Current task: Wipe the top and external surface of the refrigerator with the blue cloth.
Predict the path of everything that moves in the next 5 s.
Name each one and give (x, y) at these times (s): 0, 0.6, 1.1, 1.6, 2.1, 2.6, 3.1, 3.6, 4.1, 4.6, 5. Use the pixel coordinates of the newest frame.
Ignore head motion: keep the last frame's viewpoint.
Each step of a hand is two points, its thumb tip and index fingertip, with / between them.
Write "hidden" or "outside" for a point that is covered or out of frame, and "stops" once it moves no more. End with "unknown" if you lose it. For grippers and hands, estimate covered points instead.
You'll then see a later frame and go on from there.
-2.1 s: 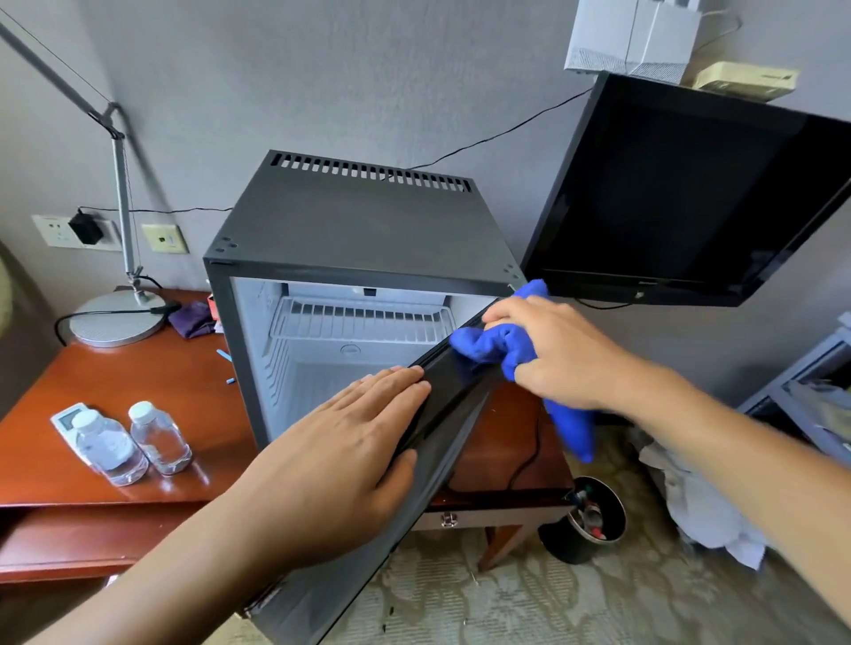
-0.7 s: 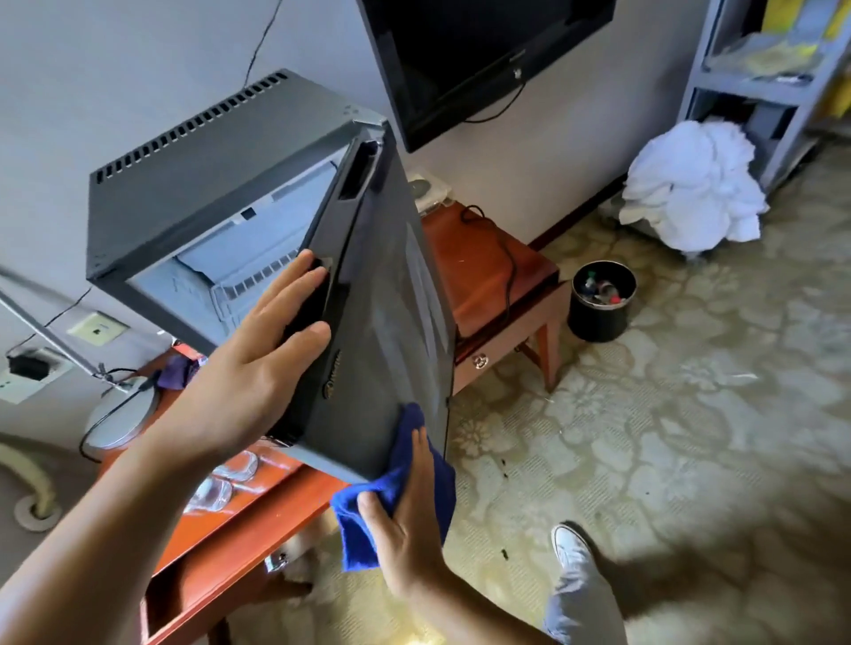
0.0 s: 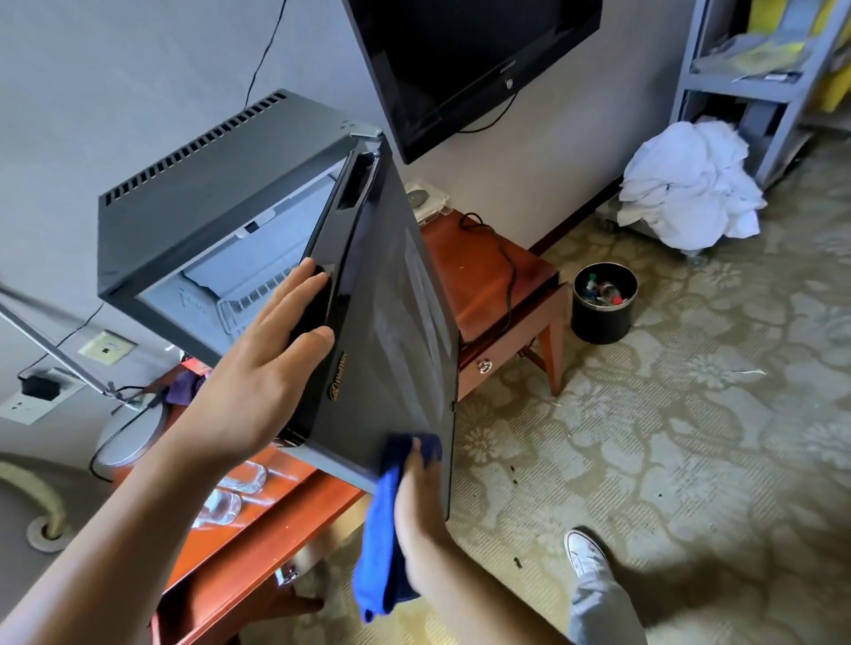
blue cloth: (386, 519) (400, 494) (412, 473) (464, 517) (455, 483) (442, 383) (473, 493) (413, 329) (478, 478) (439, 350) (485, 483)
mini refrigerator door: (386, 332) (400, 330) (387, 321) (393, 320) (399, 312) (407, 290) (400, 306) (404, 307) (404, 318) (408, 311) (410, 322)
left hand: (325, 328)/(330, 264) (351, 322)/(343, 255) (342, 317)/(338, 261) (362, 344)/(353, 252) (368, 344)/(359, 251) (395, 346)/(375, 241) (394, 291)/(377, 218) (419, 257)/(384, 194) (387, 306)/(386, 206) (406, 241)/(398, 199) (396, 298)/(413, 220)

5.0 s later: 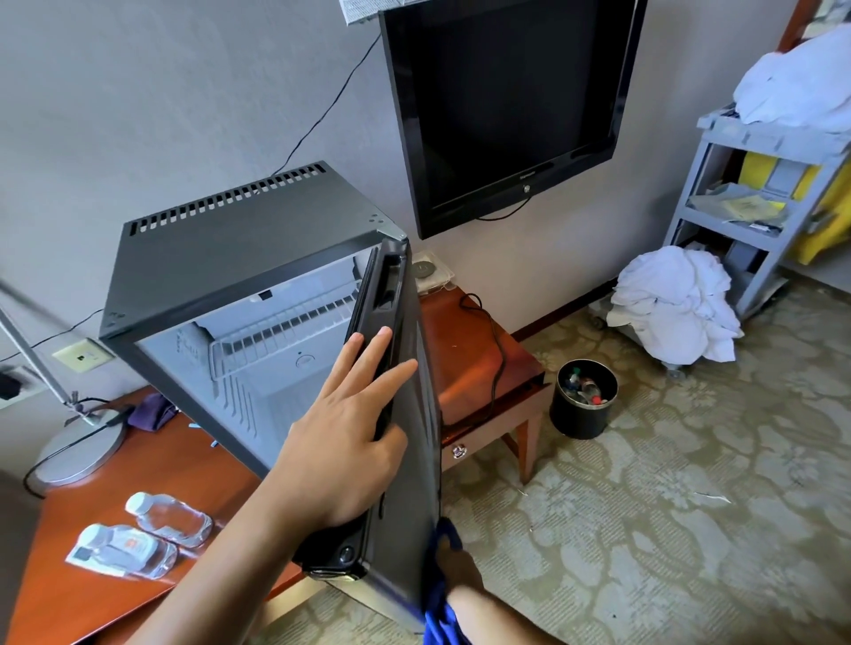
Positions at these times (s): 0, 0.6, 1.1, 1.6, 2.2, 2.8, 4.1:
blue cloth: (439, 592) (429, 489) (417, 515) (428, 504) (414, 394) (419, 581) (416, 392)
mini refrigerator door: (399, 446) (399, 446) (388, 433) (388, 446) (395, 445) (398, 433) (399, 418)
left hand: (390, 419)/(420, 347) (389, 422)/(402, 331) (369, 430)/(390, 337) (379, 435)/(398, 340) (368, 406)/(395, 345) (410, 352)/(402, 285) (384, 351)/(405, 291)
right hand: (442, 531)/(447, 527) (437, 415)/(435, 417) (427, 432)/(422, 428) (437, 430)/(430, 434) (419, 321)/(422, 343) (426, 524)/(424, 516) (421, 327)/(418, 352)

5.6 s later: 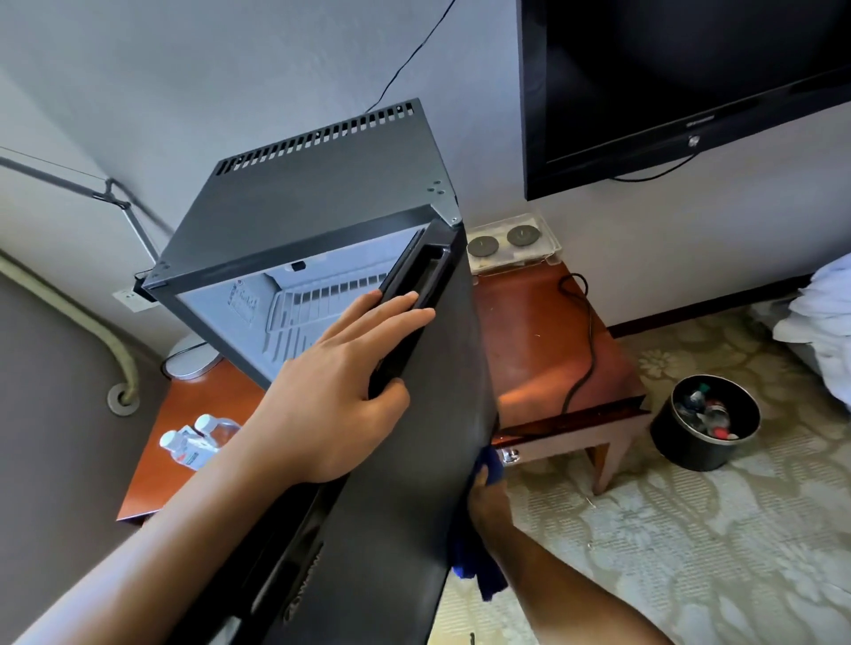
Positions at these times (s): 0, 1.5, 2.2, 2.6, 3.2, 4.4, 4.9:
blue cloth: (473, 532) (442, 418) (450, 605) (306, 568) hidden hidden outside
mini refrigerator door: (399, 465) (445, 441) (391, 513) (389, 490) hidden hidden (612, 378)
left hand: (399, 378)/(436, 298) (427, 331)/(435, 282) (424, 348)/(428, 293) (425, 346)/(423, 293) unknown
right hand: (486, 473)/(491, 470) (362, 430)/(384, 379) (453, 563)/(473, 547) (251, 619)/(317, 515) unknown

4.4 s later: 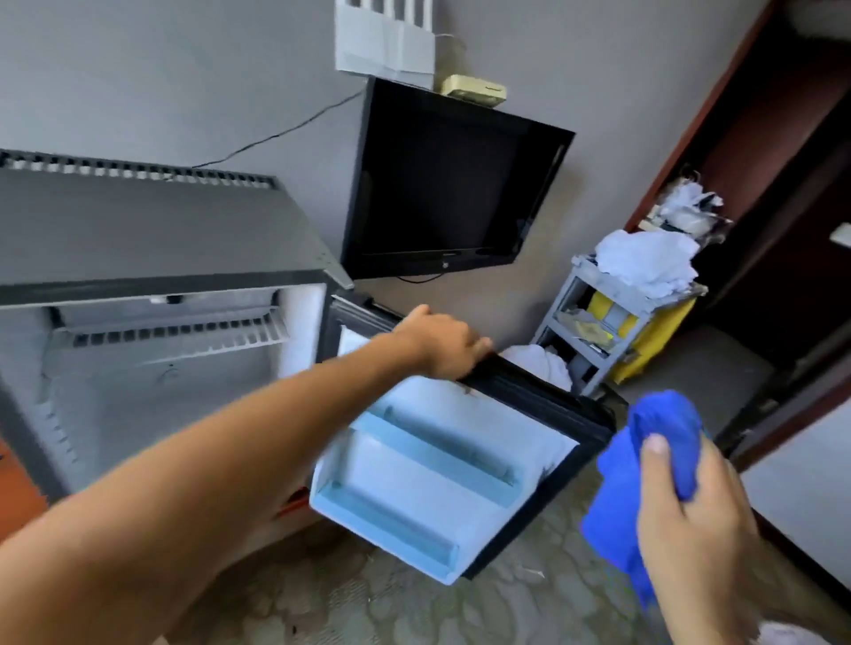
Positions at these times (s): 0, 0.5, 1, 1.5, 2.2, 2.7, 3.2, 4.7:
blue cloth: hidden (581, 359) (508, 328) (433, 314) (462, 314) (376, 367) (552, 423) (396, 399)
mini refrigerator door: hidden (443, 401) (416, 376) (405, 359) (396, 363) (415, 367) (430, 375) (441, 371)

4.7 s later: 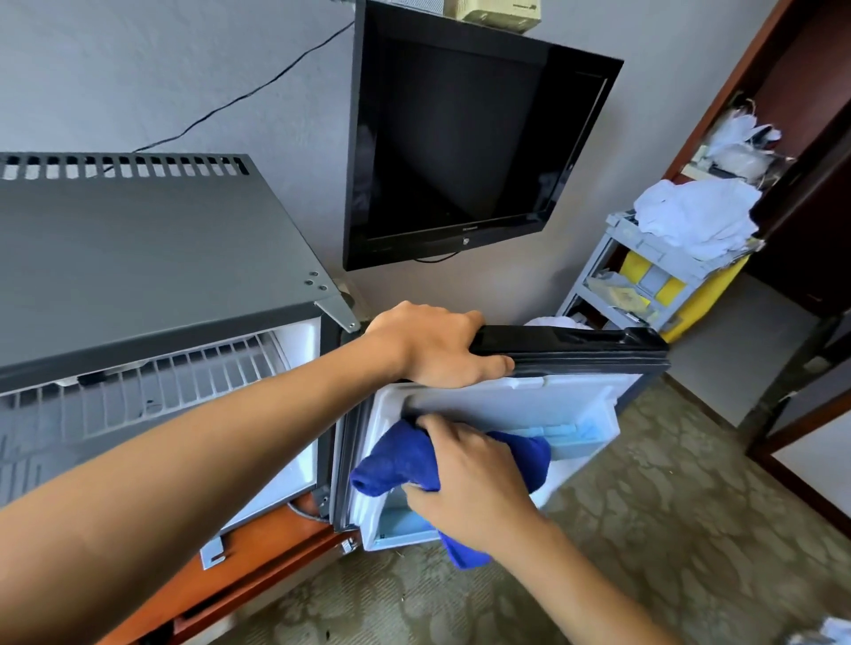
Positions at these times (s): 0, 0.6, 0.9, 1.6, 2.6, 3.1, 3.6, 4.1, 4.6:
blue cloth: (432, 472) (477, 458) (428, 441) (569, 469) (483, 430) (548, 421) (555, 428) (412, 489) (719, 541)
mini refrigerator door: (492, 432) (504, 446) (502, 443) (501, 450) (500, 444) (483, 443) (468, 440) (469, 438) (507, 472)
left hand: (514, 362)/(472, 344) (516, 367)/(471, 349) (518, 355)/(467, 352) (516, 364)/(476, 352) (523, 322)/(498, 340) (529, 315)/(510, 338) (524, 295)/(506, 345) (518, 330)/(503, 346) (587, 372)/(555, 349)
right hand: (411, 480)/(418, 438) (466, 449)/(486, 408) (399, 447)/(421, 414) (547, 433)/(571, 427) (482, 417)/(523, 400) (579, 380)/(609, 382) (571, 407)/(592, 404) (371, 468)/(356, 461) (757, 500)/(775, 496)

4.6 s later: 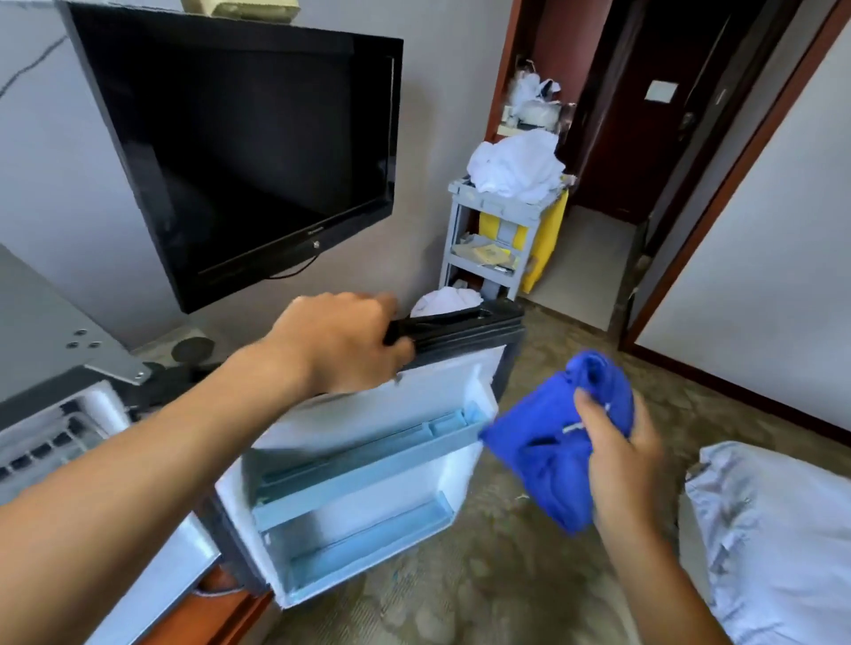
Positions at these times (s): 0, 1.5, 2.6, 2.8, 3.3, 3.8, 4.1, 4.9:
blue cloth: (561, 436) (535, 387) (318, 533) (329, 522) (312, 526) (402, 508) (313, 552) (322, 603)
mini refrigerator door: (366, 459) (452, 399) (395, 450) (405, 449) (410, 451) (409, 458) (407, 467) (410, 482)
left hand: (412, 334)/(386, 322) (511, 331)/(470, 298) (290, 523)/(295, 548) (330, 489)/(306, 519) (306, 500)/(302, 512) (441, 477)/(404, 481) (291, 545)/(298, 557) (351, 592)/(300, 598)
right hand: (578, 389)/(586, 381) (536, 359)/(525, 341) (325, 367)/(286, 349) (320, 368)/(281, 347) (329, 371)/(278, 371) (331, 384)/(274, 378) (328, 392)/(271, 383) (322, 407)/(265, 388)

